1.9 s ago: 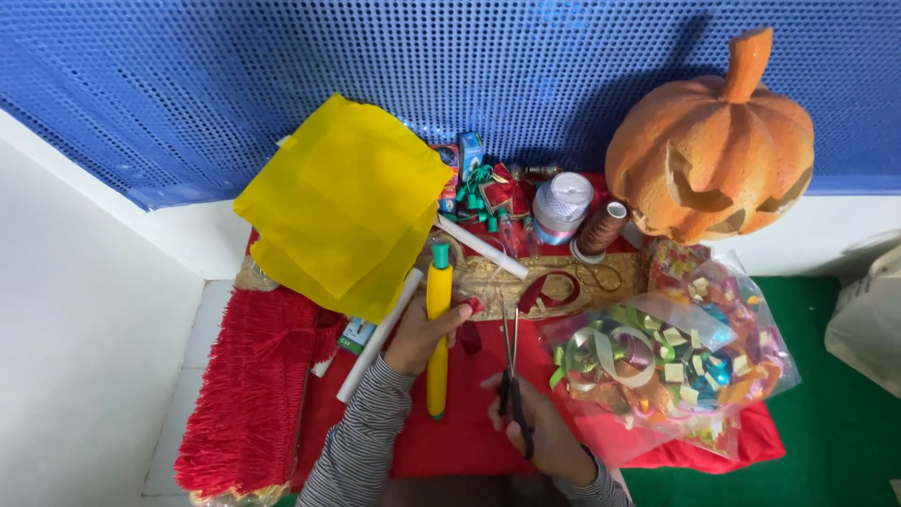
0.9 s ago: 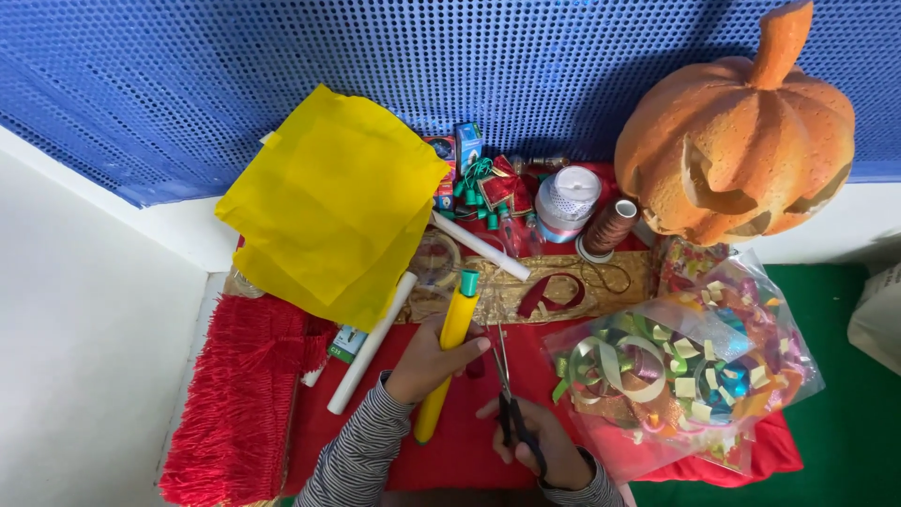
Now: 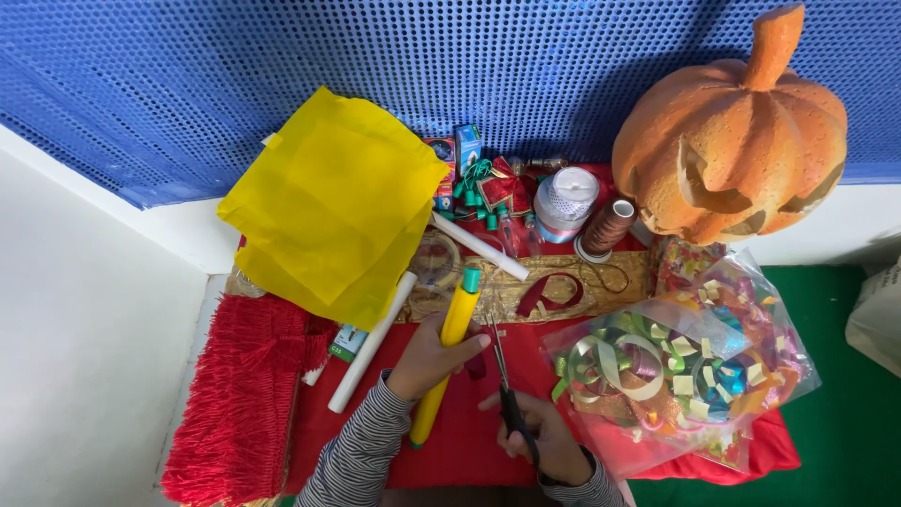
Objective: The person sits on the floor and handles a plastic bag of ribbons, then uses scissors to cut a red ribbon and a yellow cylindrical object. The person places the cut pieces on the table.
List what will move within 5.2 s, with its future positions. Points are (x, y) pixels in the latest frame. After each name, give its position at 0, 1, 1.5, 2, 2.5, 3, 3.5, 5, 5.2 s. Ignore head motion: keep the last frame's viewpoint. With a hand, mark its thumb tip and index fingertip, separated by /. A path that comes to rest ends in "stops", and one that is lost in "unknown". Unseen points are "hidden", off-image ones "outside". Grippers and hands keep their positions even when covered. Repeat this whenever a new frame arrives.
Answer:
left hand: (487, 338)/(477, 337) (487, 338)/(479, 336) (487, 336)/(478, 336) (491, 344)/(480, 341) (495, 345)/(485, 342) (495, 348)/(487, 340) (496, 350)/(489, 343) (504, 361)/(500, 353) (506, 362)/(498, 355)
right hand: (509, 431)/(482, 407) (511, 429)/(486, 416) (509, 430)/(483, 413) (522, 434)/(490, 420) (520, 430)/(493, 422) (521, 433)/(494, 424) (514, 444)/(496, 426) (522, 444)/(501, 432) (516, 446)/(503, 432)

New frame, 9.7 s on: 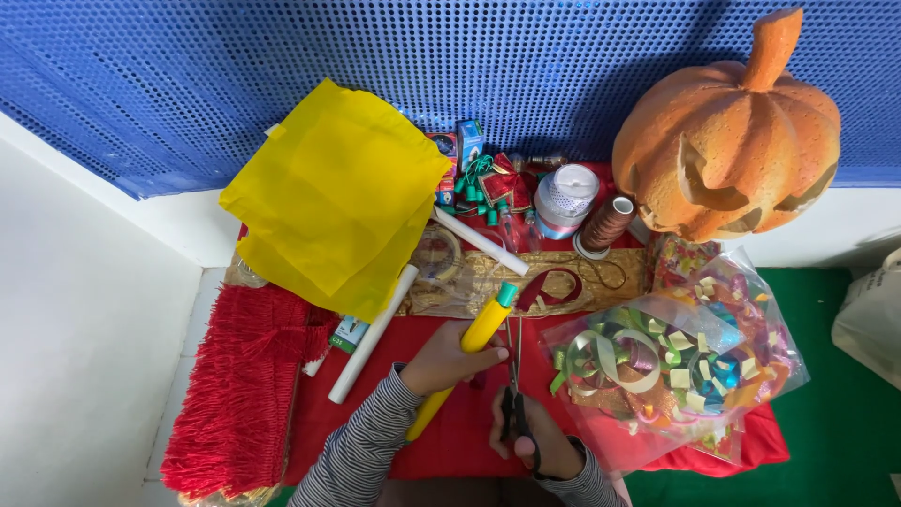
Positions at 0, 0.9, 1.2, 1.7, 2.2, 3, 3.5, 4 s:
black-handled scissors: (514, 390) (515, 390) (516, 390) (516, 389) (514, 387) (521, 408) (530, 423) (527, 420)
right hand: (524, 439)/(500, 424) (528, 434)/(500, 425) (511, 431)/(499, 424) (509, 427)/(498, 420) (497, 421)/(496, 420) (553, 454)/(497, 446) (574, 469)/(506, 470) (569, 465)/(505, 468)

